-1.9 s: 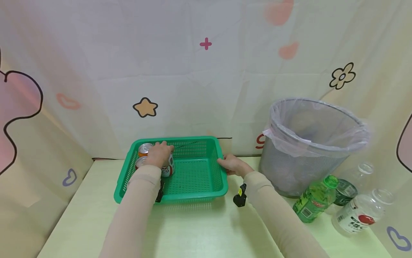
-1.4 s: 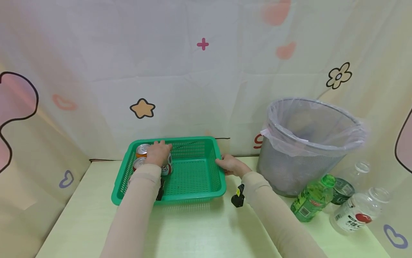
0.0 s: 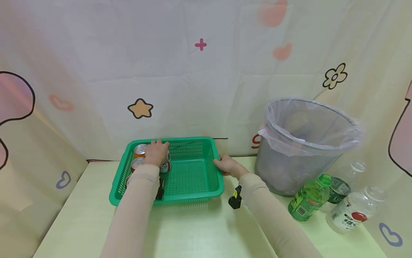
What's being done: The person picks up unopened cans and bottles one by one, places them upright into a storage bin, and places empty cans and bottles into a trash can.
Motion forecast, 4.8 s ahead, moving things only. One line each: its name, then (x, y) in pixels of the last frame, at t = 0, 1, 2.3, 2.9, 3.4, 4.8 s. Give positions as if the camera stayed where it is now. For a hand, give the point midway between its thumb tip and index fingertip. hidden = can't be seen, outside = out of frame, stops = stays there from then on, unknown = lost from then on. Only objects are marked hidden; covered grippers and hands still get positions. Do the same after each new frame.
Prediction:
left hand: (169, 151) (173, 150) (181, 163) (188, 170) (200, 174) (243, 161)
right hand: (215, 159) (216, 158) (227, 169) (230, 179) (236, 186) (276, 181)

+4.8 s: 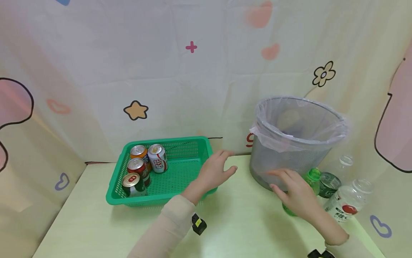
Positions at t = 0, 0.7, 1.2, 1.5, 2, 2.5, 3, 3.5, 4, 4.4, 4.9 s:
left hand: (235, 158) (251, 147) (253, 138) (259, 130) (254, 124) (258, 122) (261, 122) stops
right hand: (267, 176) (299, 180) (312, 183) (315, 185) (318, 185) (321, 181) (323, 177) (319, 177) (315, 175) (311, 176) (310, 177)

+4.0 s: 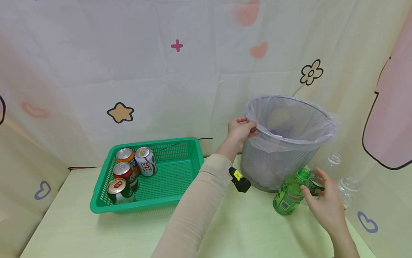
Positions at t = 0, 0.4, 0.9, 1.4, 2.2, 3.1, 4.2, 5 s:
green plastic bottle: (291, 193) (291, 193) (291, 193) (291, 193) (291, 189) (291, 189) (293, 186) (300, 180)
right hand: (304, 175) (301, 175) (300, 176) (298, 177) (293, 176) (292, 179) (292, 175) (299, 169)

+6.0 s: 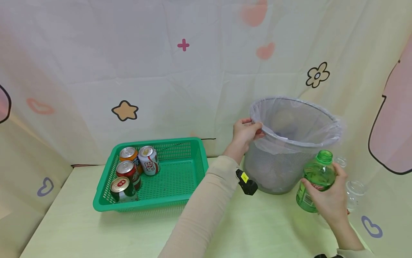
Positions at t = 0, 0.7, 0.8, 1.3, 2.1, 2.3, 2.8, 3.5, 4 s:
green plastic bottle: (316, 181) (322, 175) (323, 173) (329, 166) (343, 154) (345, 150) (348, 140) (355, 122) (351, 115)
right hand: (311, 170) (315, 163) (316, 161) (320, 154) (334, 138) (335, 133) (336, 123) (340, 104) (335, 97)

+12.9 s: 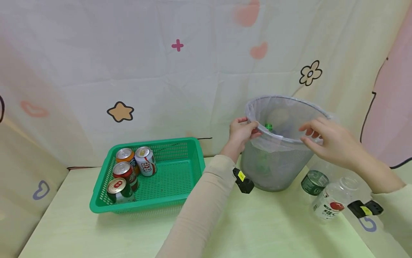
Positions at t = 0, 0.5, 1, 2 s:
right hand: (297, 136) (304, 144) (321, 148) (335, 157)

